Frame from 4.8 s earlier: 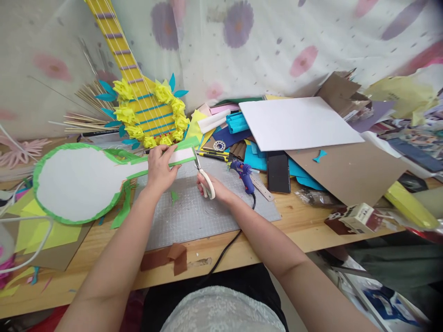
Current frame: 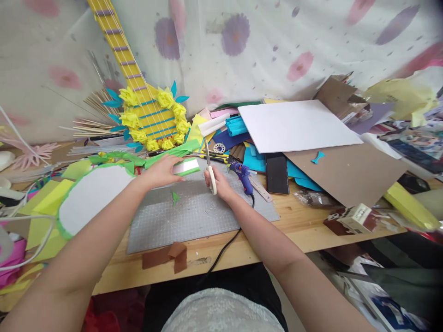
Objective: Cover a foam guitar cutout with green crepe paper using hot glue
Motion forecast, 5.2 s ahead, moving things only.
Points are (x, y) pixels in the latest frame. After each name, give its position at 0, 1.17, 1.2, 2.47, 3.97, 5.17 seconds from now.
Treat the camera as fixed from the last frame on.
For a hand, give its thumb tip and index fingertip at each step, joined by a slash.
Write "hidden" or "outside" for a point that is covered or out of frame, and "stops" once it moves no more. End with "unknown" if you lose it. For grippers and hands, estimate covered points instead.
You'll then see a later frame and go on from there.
green and white foam guitar cutout: (107, 192) (105, 202) (109, 202) (105, 195) (120, 195) (123, 200)
white-handled scissors: (210, 170) (210, 171) (210, 171) (206, 172) (197, 166) (188, 178)
left hand: (185, 179)/(186, 162) (177, 156)/(187, 144) (177, 158)/(188, 144) (176, 170)/(186, 155) (201, 190)/(206, 172) (193, 199)/(194, 179)

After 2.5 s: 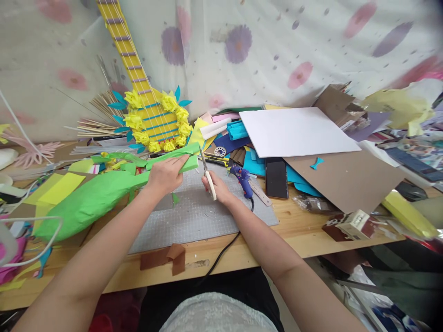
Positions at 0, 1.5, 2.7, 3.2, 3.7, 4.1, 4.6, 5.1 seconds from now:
green and white foam guitar cutout: (107, 194) (122, 195) (126, 199) (127, 196) (124, 198) (111, 180) (113, 178) (119, 194)
white-handled scissors: (207, 174) (198, 168) (182, 184) stops
left hand: (177, 171)/(188, 157) (201, 192)/(206, 174) (193, 200)/(194, 181) (189, 197)/(190, 180) (181, 200)/(177, 185) (178, 193)/(170, 187) (179, 175)/(173, 178) (174, 180)/(171, 185)
right hand: (199, 178)/(206, 182) (208, 177)/(207, 170) (203, 189)/(206, 180) (198, 197)/(199, 183) (198, 200)/(199, 183) (199, 193)/(201, 188) (201, 183)/(207, 189) (211, 175)/(216, 184)

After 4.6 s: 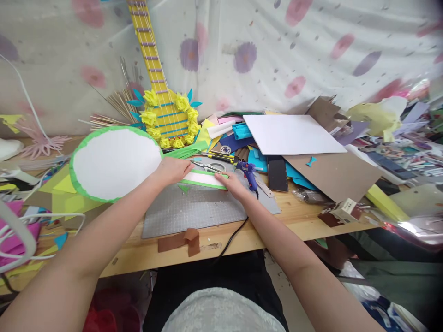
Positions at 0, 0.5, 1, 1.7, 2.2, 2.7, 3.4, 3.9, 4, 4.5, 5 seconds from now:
green and white foam guitar cutout: (133, 166) (136, 183) stops
left hand: (193, 166)/(186, 170) (185, 172)/(182, 178) (204, 171)/(206, 169) (205, 168)/(207, 170) (207, 170)/(207, 170) (198, 169)/(200, 170) (199, 169)/(199, 174) (179, 153)/(175, 164) (178, 151)/(173, 164) (180, 170)/(174, 175) (179, 196)/(184, 181)
right hand: (213, 174)/(217, 180) (221, 168)/(224, 177) (211, 162)/(213, 177) (206, 161)/(205, 175) (205, 163)/(205, 176) (202, 171)/(201, 176) (196, 168)/(202, 172) (200, 173)/(202, 179) (200, 175)/(205, 178) (197, 191)/(194, 177) (209, 175)/(211, 167)

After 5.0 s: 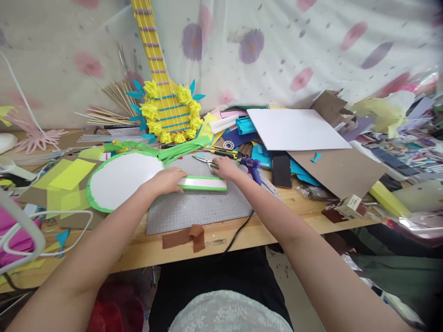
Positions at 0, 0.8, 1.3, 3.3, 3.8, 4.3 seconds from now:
green and white foam guitar cutout: (138, 179) (140, 186) (164, 177) (157, 165) (160, 168) (161, 169)
black smartphone: (282, 171) (282, 171) (282, 171) (281, 166) (281, 167) (273, 175)
left hand: (183, 192)/(187, 178) (192, 188)/(191, 177) (206, 145)/(194, 138) (141, 172)/(141, 172) (142, 176)/(134, 171) (143, 179)/(135, 171)
right hand: (213, 171)/(214, 163) (215, 156)/(211, 153) (208, 140)/(210, 130) (275, 172)/(279, 166) (269, 175)/(289, 163) (268, 186)/(284, 170)

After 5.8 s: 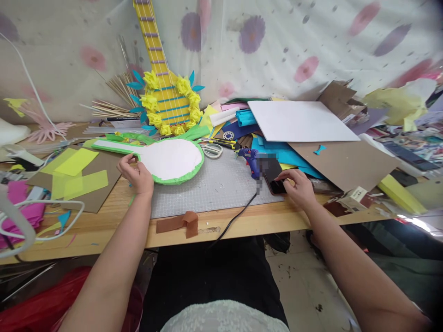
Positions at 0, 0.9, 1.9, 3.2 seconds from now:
left hand: (139, 166)/(133, 157) (138, 165)/(134, 157) (154, 162)/(156, 155) (153, 162)/(154, 155)
right hand: (286, 181)/(279, 180) (288, 181)/(280, 180) (284, 181)/(274, 175) (288, 172)/(280, 172)

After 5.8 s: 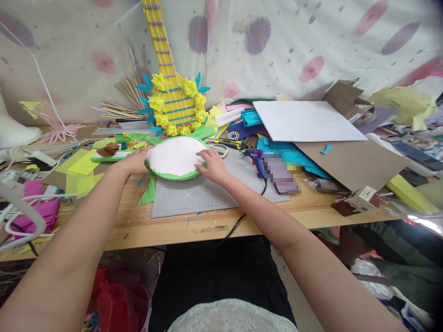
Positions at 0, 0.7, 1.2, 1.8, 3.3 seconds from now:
green and white foam guitar cutout: (166, 158) (177, 167) (183, 170) stops
white foam board: (305, 121) (305, 121) (304, 118) (305, 103) (305, 76)
right hand: (196, 165)/(196, 156) (216, 164)/(216, 159) (265, 138)/(271, 127) (288, 105)/(291, 101) (291, 140)/(282, 124)

